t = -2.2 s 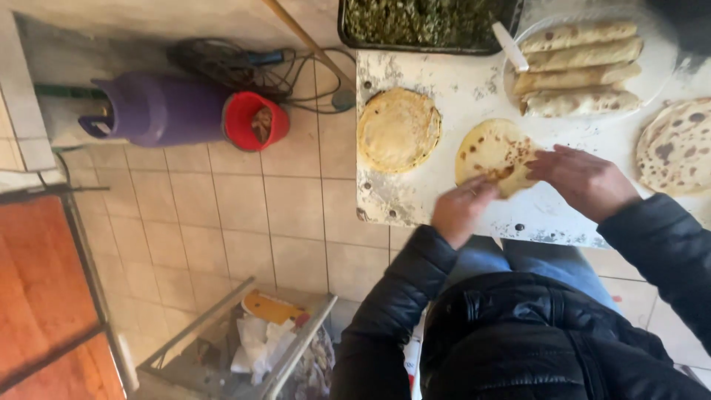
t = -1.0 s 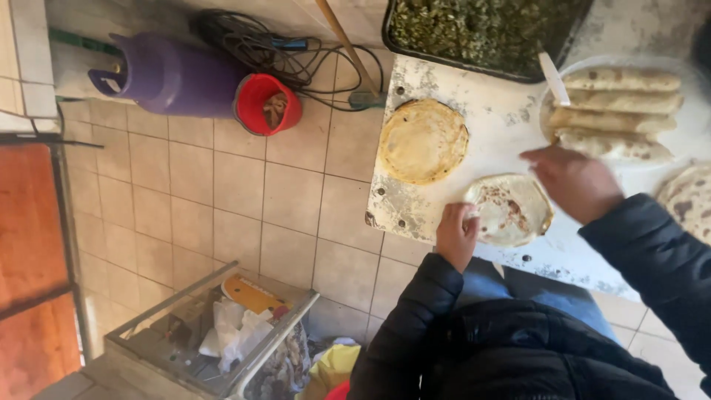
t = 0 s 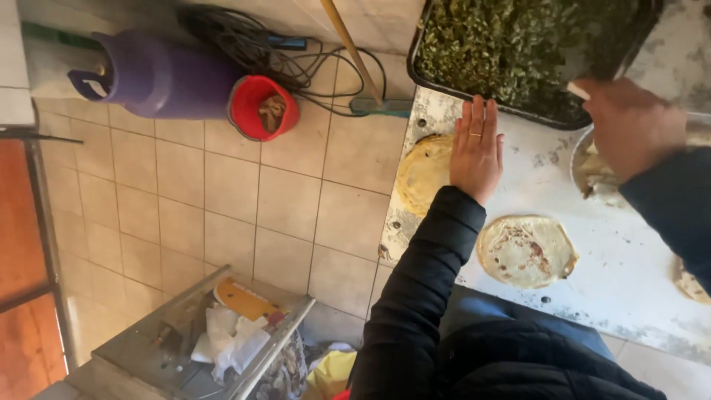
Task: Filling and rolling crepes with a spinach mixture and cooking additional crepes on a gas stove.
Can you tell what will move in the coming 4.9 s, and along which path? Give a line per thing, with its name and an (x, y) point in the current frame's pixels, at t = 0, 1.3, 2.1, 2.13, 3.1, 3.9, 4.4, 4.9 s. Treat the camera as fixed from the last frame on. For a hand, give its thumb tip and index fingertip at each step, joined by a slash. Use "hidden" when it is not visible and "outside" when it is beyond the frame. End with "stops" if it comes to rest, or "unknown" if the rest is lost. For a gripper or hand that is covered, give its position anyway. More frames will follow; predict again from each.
metal spoon with white handle: (573, 87) (593, 244) (605, 289) (602, 290) (605, 310) (578, 297) (616, 307) (610, 305)
left hand: (500, 135)/(491, 101) (541, 258)/(546, 229) (541, 258)/(556, 228) (545, 262)/(561, 230) (555, 263)/(561, 259) (542, 250)/(570, 236) (563, 261)/(590, 243) (560, 253)/(568, 249)
right hand: (585, 104)/(575, 85) (621, 266)/(611, 251) (611, 309)/(610, 294) (610, 309)/(610, 294) (603, 336)/(609, 320) (583, 325)/(588, 311) (615, 328)/(617, 320) (618, 331)/(621, 320)

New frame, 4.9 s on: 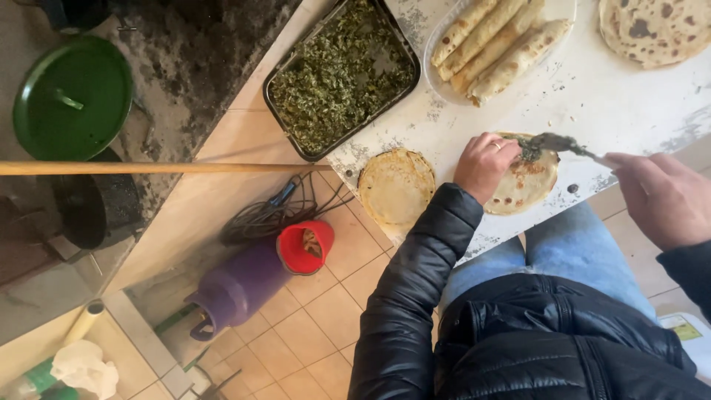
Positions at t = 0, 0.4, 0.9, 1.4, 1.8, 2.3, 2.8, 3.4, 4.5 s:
small round crepe with brown spots: (517, 173) (517, 173) (517, 173) (517, 173) (507, 182) (501, 189) (500, 194) (501, 191) (495, 196)
metal spoon with white handle: (591, 156) (585, 160) (554, 147) (390, 64) (395, 76) stops
left hand: (516, 158)/(516, 150) (493, 166)/(490, 149) (479, 160)/(479, 159) (471, 157)/(464, 139) (494, 162)/(489, 145) (489, 179)/(486, 171) (479, 194)/(488, 186) (486, 190)/(490, 170) (479, 194)/(477, 174)
right hand: (617, 170)/(608, 159) (610, 172)/(602, 162) (580, 147)/(572, 140) (422, 67)/(410, 52) (522, 150)/(531, 137) (515, 176)/(517, 163) (528, 195)/(506, 184) (512, 186)/(501, 168) (521, 189)/(507, 180)

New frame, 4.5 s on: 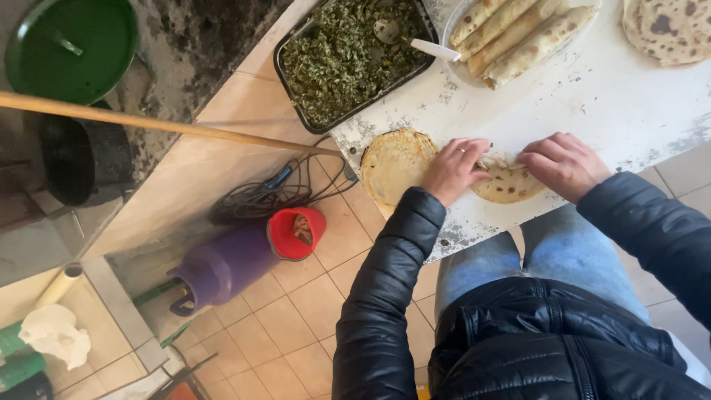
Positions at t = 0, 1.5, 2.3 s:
small round crepe with brown spots: (505, 177) (515, 181) (516, 193)
left hand: (489, 173)/(491, 150) (494, 184)/(502, 172) (495, 199)/(494, 180)
right hand: (534, 170)/(521, 159) (529, 186)/(518, 170) (536, 198)/(538, 177)

